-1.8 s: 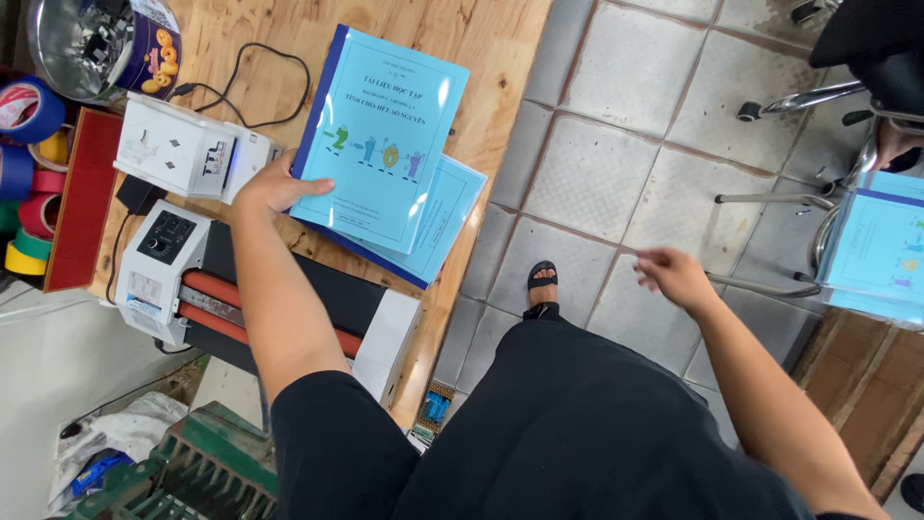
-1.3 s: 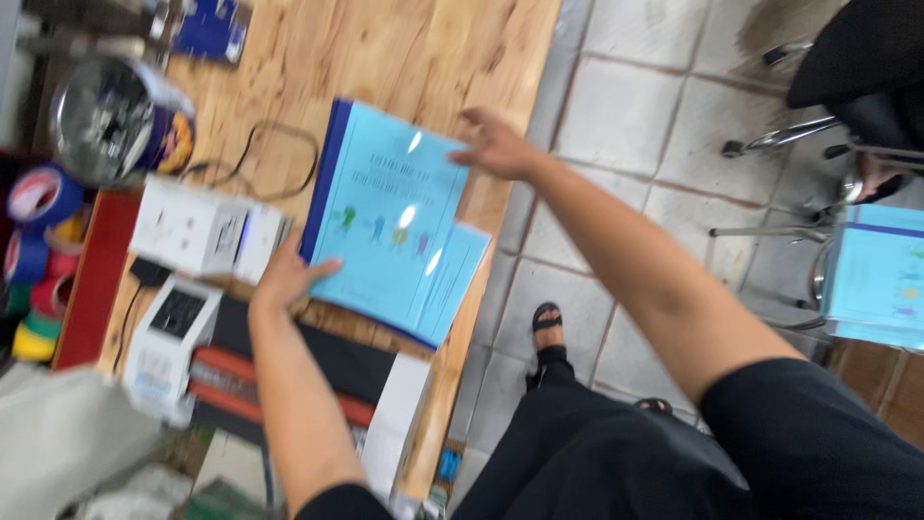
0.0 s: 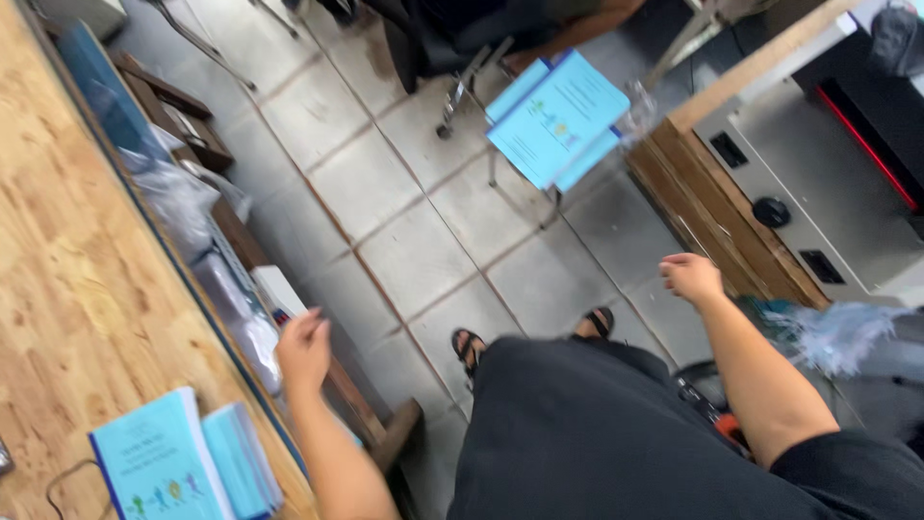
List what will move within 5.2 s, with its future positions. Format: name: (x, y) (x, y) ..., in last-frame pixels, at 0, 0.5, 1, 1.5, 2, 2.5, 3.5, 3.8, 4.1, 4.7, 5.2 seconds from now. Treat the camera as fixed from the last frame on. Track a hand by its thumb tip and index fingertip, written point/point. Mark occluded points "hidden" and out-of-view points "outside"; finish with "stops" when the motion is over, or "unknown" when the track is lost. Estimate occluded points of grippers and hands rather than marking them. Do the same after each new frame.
stack of light blue booklets with dark blue spines: (559, 120) (559, 120) (566, 145) (562, 151) (606, 136) (811, 209) (912, 204) (906, 202) outside (915, 211) (830, 216)
left hand: (323, 325)/(314, 313) (521, 181)/(514, 165) (546, 155)/(517, 128) (544, 160)/(514, 149) (572, 164)/(551, 140) (723, 192)/(734, 180) (834, 171)/(831, 165) (824, 172)/(833, 148) (834, 175)/(840, 159) (834, 206)/(839, 182) (793, 221)/(777, 206)
right hand: (662, 268)/(663, 264) (727, 343)/(721, 343) (708, 346)/(701, 346) (689, 344)/(684, 342) (661, 286)/(658, 285) (760, 243)/(793, 194) (909, 224)/outside (898, 218)/outside (909, 217)/outside (873, 251)/(908, 238) (832, 235)/(828, 239)

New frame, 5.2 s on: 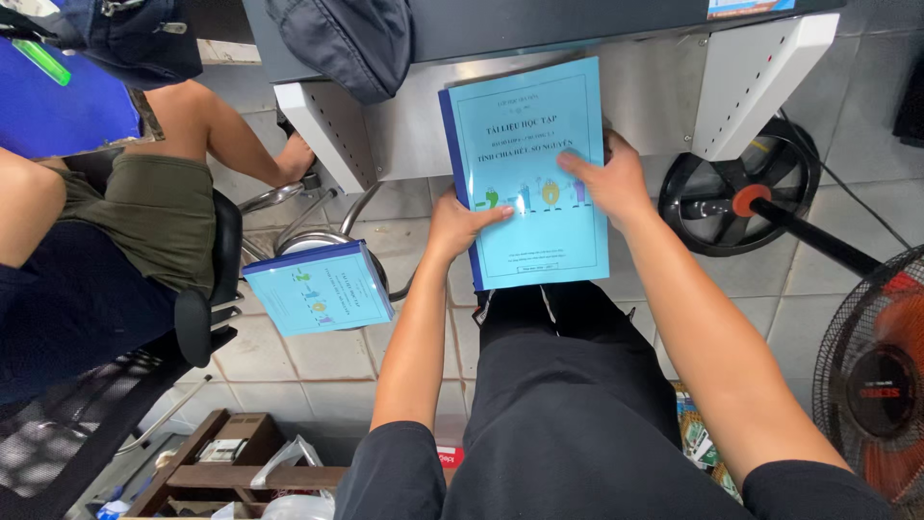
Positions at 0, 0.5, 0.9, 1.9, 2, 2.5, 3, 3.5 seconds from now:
stack of light blue booklets with dark blue spines: (525, 173) (530, 149) (533, 132) (526, 110) (527, 105) (517, 89) (519, 79) (517, 54)
left hand: (509, 210)/(493, 187) (510, 178)/(493, 151) (512, 160)/(453, 125) (471, 206)/(456, 176) (471, 203)/(456, 173) (470, 140)/(444, 111) (474, 99)/(445, 73) (465, 93)/(439, 74)
right hand: (561, 159)/(577, 136) (568, 121)/(597, 107) (569, 101)/(607, 90) (568, 204)/(594, 167) (571, 198)/(593, 163) (564, 141)/(588, 107) (567, 103)/(592, 71) (569, 77)/(589, 64)

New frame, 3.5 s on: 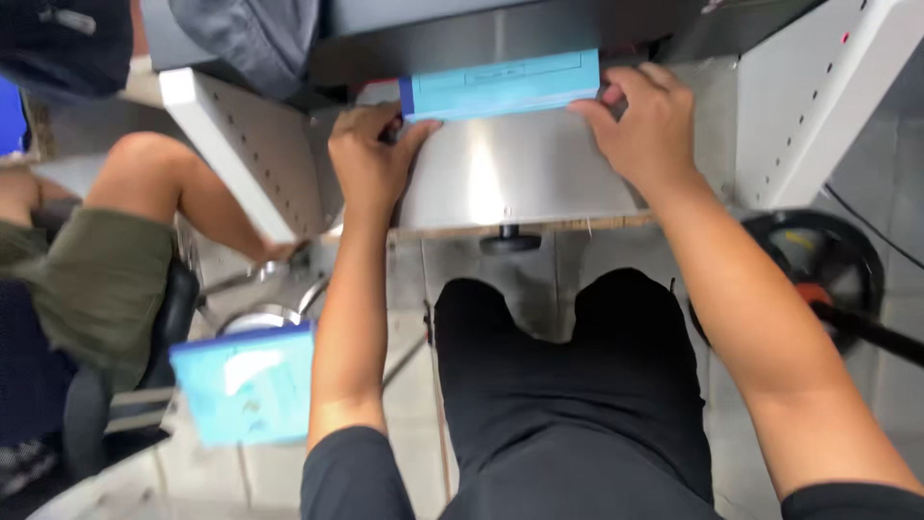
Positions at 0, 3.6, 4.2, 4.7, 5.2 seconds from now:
stack of light blue booklets with dark blue spines: (501, 84) (481, 40) (484, 39) stops
left hand: (435, 132)/(401, 109) (393, 88)/(390, 74) (414, 82)/(394, 76) (410, 76)/(387, 66) (409, 70)/(387, 65)
right hand: (574, 112)/(601, 95) (617, 51)/(617, 51) (599, 43)/(614, 62) unknown

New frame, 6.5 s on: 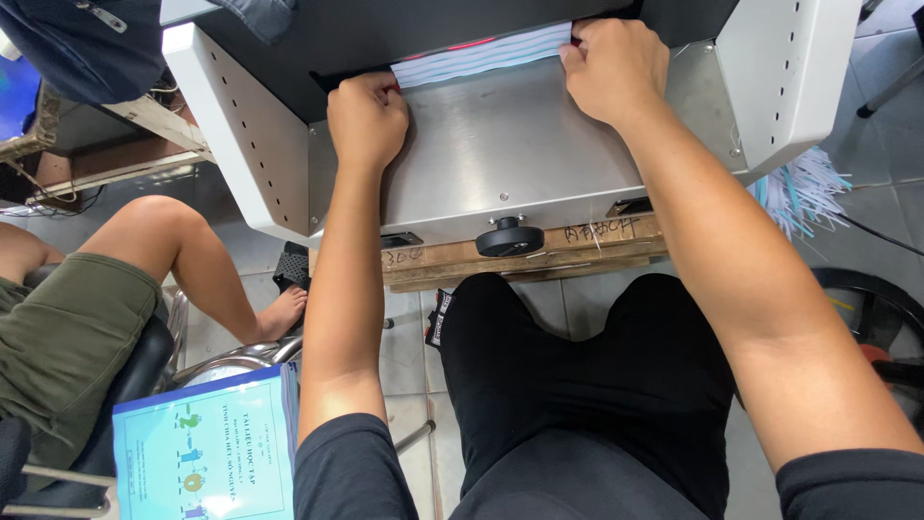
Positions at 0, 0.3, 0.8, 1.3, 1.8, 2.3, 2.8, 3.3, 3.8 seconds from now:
stack of light blue booklets with dark blue spines: (481, 56) (482, 55) (483, 55) (484, 58) (484, 89) stops
left hand: (390, 94)/(397, 79) (396, 90)/(397, 78) (411, 83)/(401, 86) (411, 85)/(399, 87) (384, 211)/(359, 198) (395, 258)/(314, 240) stops
right hand: (566, 48)/(572, 48) (566, 47)/(572, 48) (565, 46)/(572, 49) (565, 54)/(575, 47) (687, 176)/(692, 175) (662, 218)/(750, 170) (657, 217)/(745, 173) (663, 216)/(751, 178) (659, 219)/(755, 181)

